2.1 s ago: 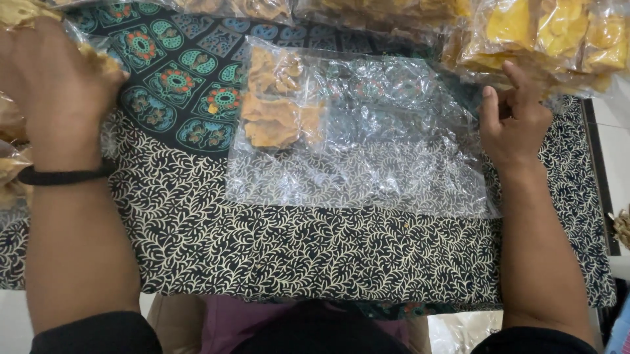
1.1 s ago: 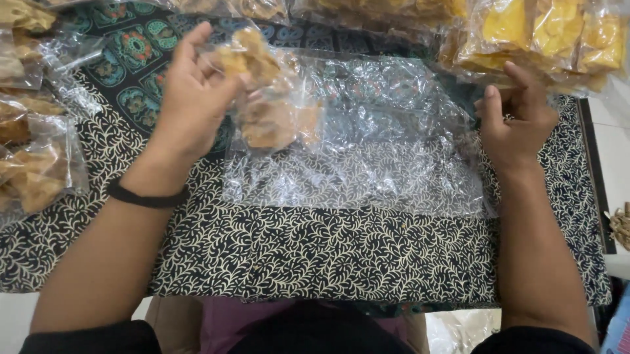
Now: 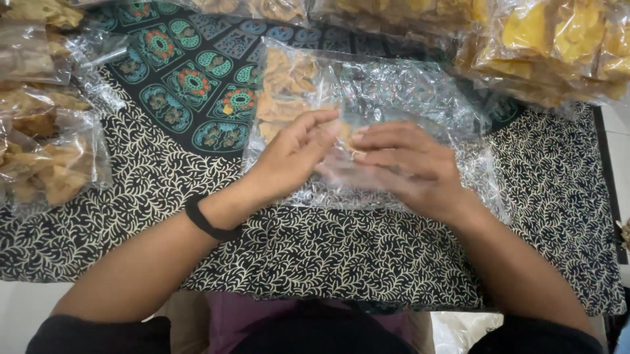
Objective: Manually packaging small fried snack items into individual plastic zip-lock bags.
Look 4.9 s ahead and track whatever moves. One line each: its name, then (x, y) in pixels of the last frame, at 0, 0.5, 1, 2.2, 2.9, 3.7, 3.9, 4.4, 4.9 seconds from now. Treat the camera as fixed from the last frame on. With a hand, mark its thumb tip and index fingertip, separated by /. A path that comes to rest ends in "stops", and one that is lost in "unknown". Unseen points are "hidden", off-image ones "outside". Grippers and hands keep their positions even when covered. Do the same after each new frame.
small clear bag of fried chips: (349, 149) (366, 173) (364, 168) (353, 175) (353, 180) stops
left hand: (337, 129)/(342, 116) (357, 168)/(357, 142) (346, 159)/(350, 147) (343, 138)/(353, 121) (332, 142)/(348, 131) (343, 148)/(345, 134) (343, 147)/(348, 128) (351, 159)/(355, 131) (349, 152)/(357, 140)
right hand: (365, 171)/(362, 158) (370, 163)/(368, 147) (360, 166)/(359, 160) (370, 143)/(367, 129) (381, 144)/(373, 132) (384, 151)/(371, 137) (371, 158)/(368, 130) (370, 154)/(368, 137) (365, 160)/(362, 144)

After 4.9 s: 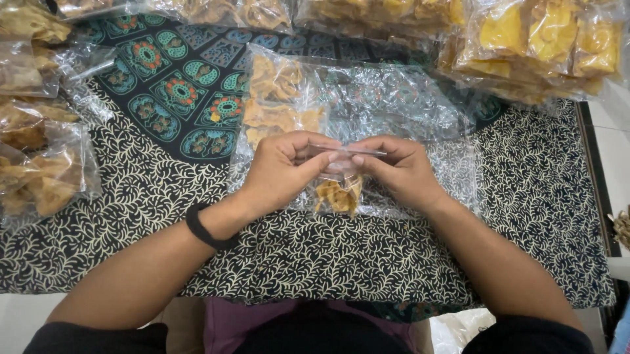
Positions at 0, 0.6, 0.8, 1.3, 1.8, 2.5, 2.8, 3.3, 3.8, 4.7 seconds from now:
small clear bag of fried chips: (341, 184) (347, 182) (347, 182) (348, 181) (343, 180) (342, 170) (342, 170) (339, 167) (344, 156) (340, 141)
left hand: (334, 155)/(342, 142) (324, 152)/(345, 132) (322, 155)/(346, 132) (313, 160)/(339, 128) (336, 158)/(342, 144) (330, 154)/(336, 134) (330, 151)/(340, 133) (322, 152)/(336, 136) (336, 156)/(339, 134) (342, 156)/(347, 150)
right hand: (352, 162)/(349, 147) (364, 150)/(360, 134) (368, 149)/(363, 133) (370, 151)/(365, 138) (365, 155)/(360, 146) (364, 154)/(356, 127) (365, 146)/(363, 125) (364, 152)/(360, 136) (372, 149)/(369, 146) (361, 159)/(355, 159)

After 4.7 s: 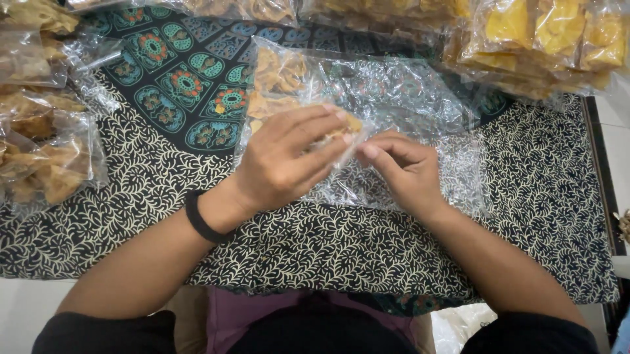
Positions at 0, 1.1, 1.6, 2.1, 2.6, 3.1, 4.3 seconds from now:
small clear bag of fried chips: (343, 133) (353, 130) (343, 141) (345, 146) (343, 142) (464, 69) (490, 144)
left hand: (344, 147)/(350, 141) (344, 155)/(326, 94) (339, 170)/(335, 101) (340, 171)/(340, 108) (339, 166)/(336, 111) (328, 138)/(318, 98) (319, 135)/(296, 86)
right hand: (364, 152)/(358, 152) (376, 136)/(368, 128) (377, 139)/(373, 123) (377, 140)/(374, 127) (371, 142)/(366, 131) (508, 80)/(512, 79) (515, 149)/(518, 143)

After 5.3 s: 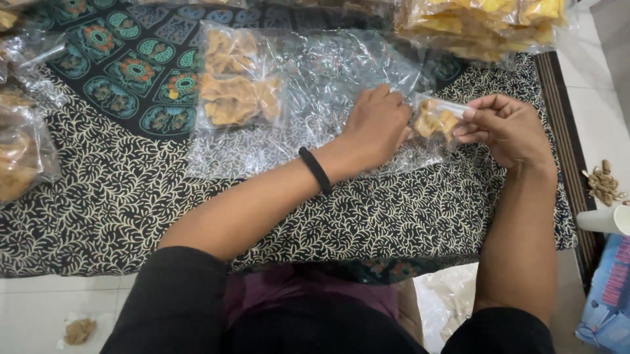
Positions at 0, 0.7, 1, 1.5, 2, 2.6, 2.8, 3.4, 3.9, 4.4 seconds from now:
small clear bag of fried chips: (436, 118) (455, 100) (447, 111) (416, 133) (356, 138) (277, 144) (257, 150) (240, 161) hidden hidden
large clear plastic bag holding snack packets: (317, 104) (315, 106) (316, 105) (321, 109) (313, 118) (306, 122) (304, 123) (299, 140) (309, 140) (293, 138)
left hand: (402, 131)/(402, 121) (375, 128)/(376, 134) (387, 115)/(381, 121) (403, 100)/(396, 116) (399, 119)/(397, 107) (237, 99)/(244, 62) (243, 105)/(250, 69) (259, 120)/(255, 71) (268, 127)/(253, 70) (272, 128)/(264, 74)
right hand: (464, 117)/(467, 112) (483, 102)/(490, 99) (475, 112)/(478, 109) (429, 125)/(430, 119) (363, 130)/(355, 119) (312, 137)/(318, 139) (291, 147)/(292, 138) (268, 157)/(259, 150) (263, 141)/(273, 145) (256, 141)/(259, 127)

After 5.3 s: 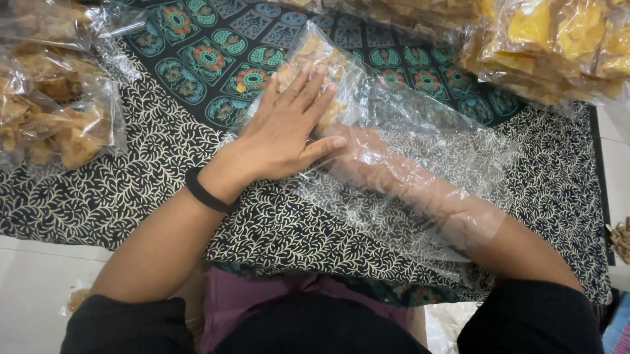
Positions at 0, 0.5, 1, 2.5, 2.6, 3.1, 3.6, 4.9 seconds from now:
large clear plastic bag holding snack packets: (379, 155) (377, 156) (377, 154) (373, 130) stops
left hand: (346, 142)/(337, 84) (346, 144)/(338, 87) (348, 145)/(338, 89) (356, 134)/(336, 87) (359, 134)/(337, 85) (356, 131)/(341, 92) (356, 142)/(345, 95) unknown
right hand: (317, 137)/(337, 114) (320, 139)/(319, 146) (339, 166)/(337, 130) (484, 102)/(479, 107) (486, 100)/(485, 104) (487, 100)/(482, 104) (486, 101)/(484, 104) (515, 84)/(513, 104)

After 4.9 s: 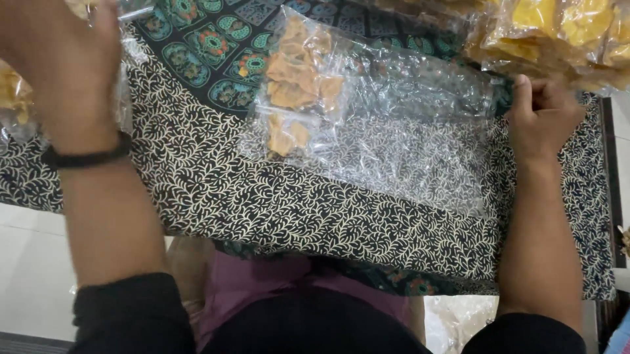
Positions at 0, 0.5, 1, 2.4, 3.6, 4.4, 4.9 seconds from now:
small clear bag of fried chips: hidden hidden (283, 47) (384, 137) (379, 128) (380, 124) (382, 120)
right hand: (522, 74)/(520, 94) (514, 78)/(509, 91) (464, 85)/(458, 84) (397, 117)/(399, 116) (412, 98)/(412, 93) (419, 100)/(423, 92) (411, 105)/(415, 93)

